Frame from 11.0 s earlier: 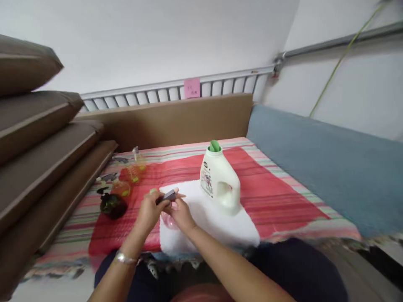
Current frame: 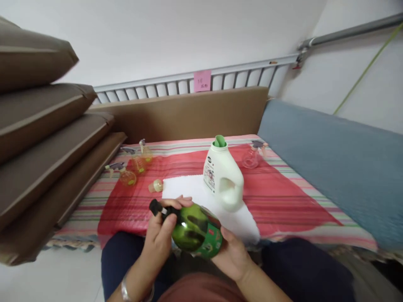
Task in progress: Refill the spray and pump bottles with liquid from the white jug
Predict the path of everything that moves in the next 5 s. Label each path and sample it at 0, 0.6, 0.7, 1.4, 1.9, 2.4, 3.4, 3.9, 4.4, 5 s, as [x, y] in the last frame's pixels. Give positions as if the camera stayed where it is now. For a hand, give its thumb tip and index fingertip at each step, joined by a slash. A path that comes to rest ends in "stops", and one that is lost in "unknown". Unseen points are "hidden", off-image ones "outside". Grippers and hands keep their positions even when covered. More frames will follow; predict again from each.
dark green bottle: [196, 231] [193, 233] [192, 236] [191, 222] [190, 228] [206, 219] [191, 217] [194, 200] stops
black pump head with tube: [161, 210] [162, 211] [157, 208] [155, 201] [155, 203] [144, 198] [155, 193] stops
white jug with green spout: [222, 174] [222, 174] [222, 174] [222, 174] [222, 174] [222, 174] [222, 174] [222, 174] [222, 176] [260, 202]
left hand: [174, 211]/[179, 207] [167, 212]/[172, 209] [163, 209]/[169, 206] [160, 196]/[164, 196] [157, 197]/[161, 196] [141, 192]/[145, 191] [197, 225]/[181, 200] [198, 207]/[187, 190] stops
right hand: [220, 221]/[200, 209] [214, 215]/[186, 226] [214, 228]/[190, 221] [214, 218]/[191, 213] [207, 223]/[198, 207] [218, 212]/[209, 213] [203, 208]/[187, 213] [244, 194]/[250, 187] [230, 176]/[234, 178] [257, 185]/[257, 178]

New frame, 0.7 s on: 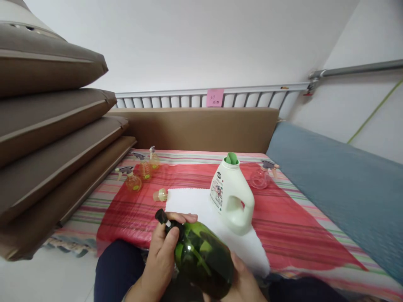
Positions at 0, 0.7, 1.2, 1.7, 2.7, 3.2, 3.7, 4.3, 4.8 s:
dark green bottle: [203, 258] [202, 242] [200, 248] [213, 239] [197, 235] [201, 216] stops
black pump head with tube: [167, 221] [164, 213] [164, 215] [149, 207] [159, 203] stops
white jug with green spout: [231, 194] [231, 194] [231, 194] [231, 194] [231, 194] [231, 194] [232, 195] [276, 229] [263, 228]
left hand: [175, 223]/[181, 221] [173, 209]/[176, 209] [169, 209]/[172, 209] [147, 200]/[152, 200] [204, 245]/[187, 215] [204, 225]/[193, 204] [202, 224]/[192, 204] [203, 225]/[195, 204] [203, 225]/[196, 203]
right hand: [227, 252]/[200, 240] [226, 240]/[200, 232] [217, 245]/[207, 225] [226, 233]/[216, 232] [210, 227]/[193, 230] [256, 218]/[262, 210] [240, 195]/[244, 198] [272, 209]/[270, 202] [259, 215]/[258, 206]

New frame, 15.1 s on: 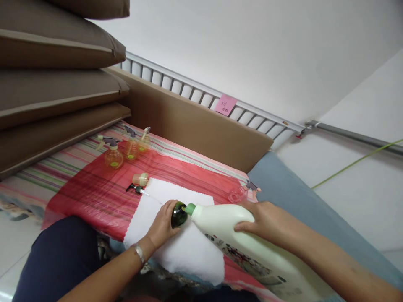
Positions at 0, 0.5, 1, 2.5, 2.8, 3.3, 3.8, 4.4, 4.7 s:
dark green bottle: [179, 214] [178, 214] [161, 208] [144, 218] [143, 217] [166, 214] [169, 218] stops
black pump head with tube: [135, 189] [135, 189] [135, 189] hidden [152, 180] [220, 203] [195, 203] [182, 212] [177, 210]
white jug with green spout: [244, 245] [245, 252] [228, 222] [204, 187] stops
left hand: [178, 226]/[180, 202] [177, 225]/[177, 200] [164, 217]/[155, 193] [144, 227]/[139, 203] [145, 225]/[139, 203] [166, 226]/[162, 200] [167, 230]/[167, 203] stops
right hand: [237, 224]/[239, 215] [238, 230]/[236, 220] [240, 212]/[242, 215] unknown

